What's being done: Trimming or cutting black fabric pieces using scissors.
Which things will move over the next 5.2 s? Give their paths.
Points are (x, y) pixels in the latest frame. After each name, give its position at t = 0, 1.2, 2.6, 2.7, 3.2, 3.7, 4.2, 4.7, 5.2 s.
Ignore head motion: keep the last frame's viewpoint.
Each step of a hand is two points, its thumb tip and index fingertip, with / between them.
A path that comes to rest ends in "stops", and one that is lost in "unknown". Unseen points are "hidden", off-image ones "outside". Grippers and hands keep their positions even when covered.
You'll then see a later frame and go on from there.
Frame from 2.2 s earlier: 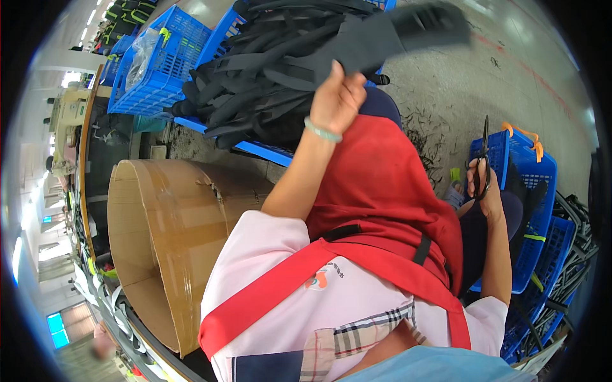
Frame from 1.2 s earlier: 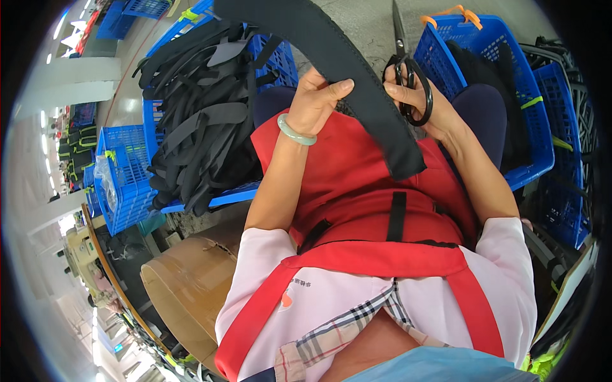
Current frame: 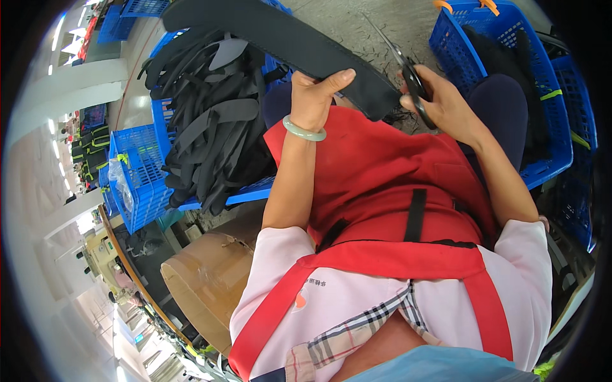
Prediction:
black padded fabric strap: (292, 43) (297, 51) (306, 57) (307, 57) (311, 58) (310, 57) (316, 54) (319, 58) (312, 53)
black-handled scissors: (406, 69) (407, 107) (409, 111) (409, 112) (409, 111) (406, 109) (400, 107) (401, 109) (411, 101)
left hand: (351, 74)/(345, 67) (347, 80)/(341, 71) (341, 85)/(339, 73) (343, 88)/(341, 76) (347, 89)/(345, 76) (361, 95)/(355, 81) (353, 85)/(347, 71) (353, 89)/(352, 79) (340, 75)/(335, 63)
right hand: (401, 101)/(408, 88) (405, 142)/(417, 118) (407, 147)/(413, 126) (405, 146)/(412, 124) (401, 138)/(413, 121) (395, 137)/(410, 113) (394, 141)/(408, 110) (393, 139)/(406, 116) (408, 122)/(419, 110)

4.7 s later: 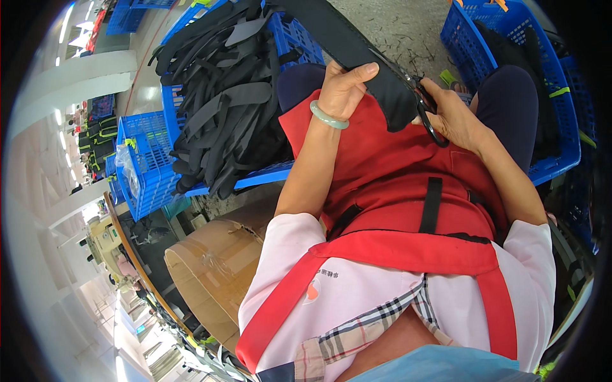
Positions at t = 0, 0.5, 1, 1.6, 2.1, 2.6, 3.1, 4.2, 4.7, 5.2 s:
black padded fabric strap: (337, 36) (330, 32) (334, 38) (332, 32) (347, 43) (345, 44) (341, 39) (352, 48) stops
black-handled scissors: (417, 91) (426, 84) (414, 79) (417, 78) (416, 79) (416, 81) (412, 75) (416, 81) stops
left hand: (370, 68)/(369, 57) (357, 53)/(353, 42) (364, 61)/(361, 50) (353, 48)/(348, 39) (368, 62)/(365, 53) (369, 64)/(366, 53) (365, 57)/(361, 46) (364, 62)/(361, 48) (365, 65)/(362, 50) (365, 67)/(361, 49)
right hand: (409, 118)/(422, 99) (423, 104)/(434, 94) (419, 107)/(420, 83) (424, 103)/(426, 90) (420, 104)/(419, 78) (418, 102)/(419, 83) (417, 96)/(419, 77) (418, 106)/(417, 79) (417, 111)/(416, 78) (415, 105)/(415, 77)

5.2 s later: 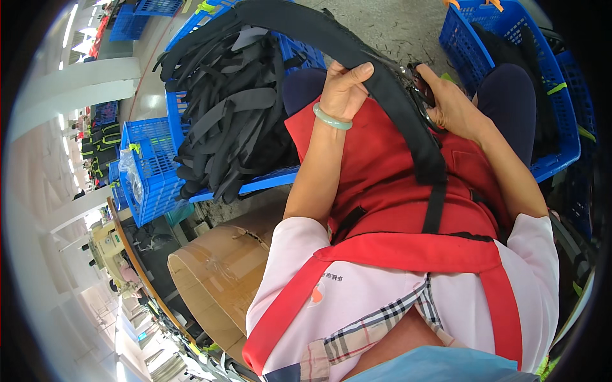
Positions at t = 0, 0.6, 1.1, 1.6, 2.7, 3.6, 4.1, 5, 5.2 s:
black padded fabric strap: (356, 53) (357, 54) (364, 58) (334, 39) (341, 43) (335, 43) (343, 46) (337, 39) (338, 39)
black-handled scissors: (416, 82) (418, 85) (420, 78) (420, 72) (409, 71) (406, 70) (411, 69) (414, 65) (412, 62)
left hand: (367, 69)/(364, 52) (368, 65)/(362, 52) (362, 55)/(355, 43) (362, 52)/(355, 46) (362, 57)/(354, 48) (354, 51)/(343, 42) (361, 53)/(353, 44) (353, 48)/(344, 39) (358, 49)/(348, 39)
right hand: (416, 105)/(416, 79) (422, 106)/(419, 80) (418, 95)/(428, 83) (414, 92)/(427, 76) (403, 94)/(416, 74) (399, 91)/(414, 77) (399, 89)/(413, 76) (404, 89)/(418, 70) (400, 83)/(416, 67)

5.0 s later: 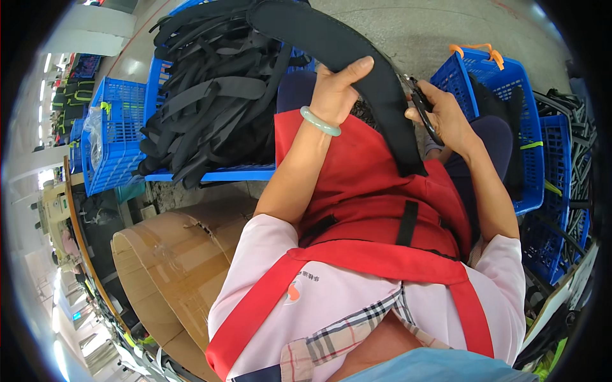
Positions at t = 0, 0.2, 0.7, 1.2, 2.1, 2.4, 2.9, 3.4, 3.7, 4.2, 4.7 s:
black padded fabric strap: (359, 52) (360, 52) (369, 14) (414, 112) (402, 123) (403, 128) (406, 138) (411, 151) (409, 149) (431, 117) (368, 67)
black-handled scissors: (416, 95) (415, 92) (437, 51) (451, 76) (447, 112) (454, 119) (464, 123) (472, 126) (470, 119) (468, 99) (462, 127)
left hand: (371, 65)/(365, 54) (374, 67)/(369, 55) (403, 44)/(400, 30) (416, 90)/(417, 83) (409, 87)/(408, 83) (415, 99)/(416, 93) (423, 114)/(427, 106) (431, 133)/(437, 122) (428, 133)/(434, 123) (407, 87)/(401, 73) (371, 68)/(372, 53)
right hand: (401, 114)/(416, 101) (400, 108)/(416, 98) (419, 68)/(428, 63) (424, 79)/(431, 88) (436, 137)/(457, 117) (446, 143)/(464, 123) (458, 148)/(473, 128) (469, 152)/(484, 124) (465, 146)/(480, 126) (457, 101)/(463, 95) (438, 129)/(442, 121)

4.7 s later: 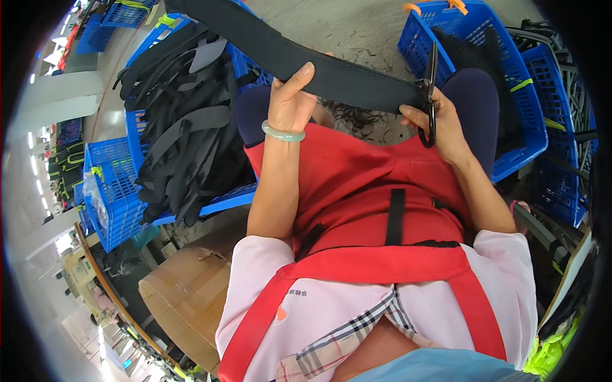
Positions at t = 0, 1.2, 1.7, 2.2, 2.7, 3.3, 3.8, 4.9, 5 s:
black padded fabric strap: (306, 69) (288, 62) (293, 62) (306, 64) (304, 66) (303, 66) (306, 69) stops
black-handled scissors: (429, 95) (394, 116) (393, 117) (387, 114) (382, 112) (381, 114) (386, 112) (380, 106) (380, 104)
left hand: (309, 69)/(306, 53) (338, 90)/(329, 77) (342, 98)/(336, 84) (344, 95)/(337, 83) (342, 94)/(339, 83) (338, 91)/(331, 79) (339, 89)/(334, 78) (337, 86)/(334, 77) (329, 82)/(328, 71)
right hand: (404, 107)/(407, 97) (390, 154)/(399, 121) (386, 147)/(402, 129) (376, 147)/(390, 121) (375, 144)/(389, 119) (380, 146)/(394, 119) (381, 129)/(392, 116) (380, 122)/(384, 105) (382, 120)/(386, 106)

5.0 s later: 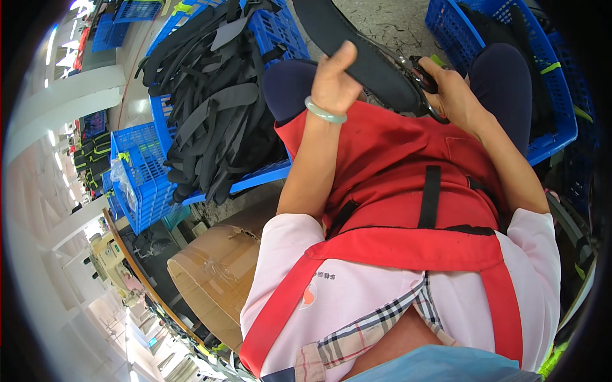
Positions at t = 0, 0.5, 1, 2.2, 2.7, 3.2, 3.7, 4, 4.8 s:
black padded fabric strap: (339, 34) (337, 37) (341, 38) (342, 39) (342, 42) (354, 50) (347, 38) (353, 55) (372, 66)
left hand: (361, 48)/(359, 38) (357, 52)/(350, 34) (356, 47)/(351, 36) (357, 50)/(354, 37) (356, 51)/(354, 37) (350, 44)/(353, 34) (360, 43)/(355, 34) (341, 35)/(357, 35) (359, 50)/(356, 40)

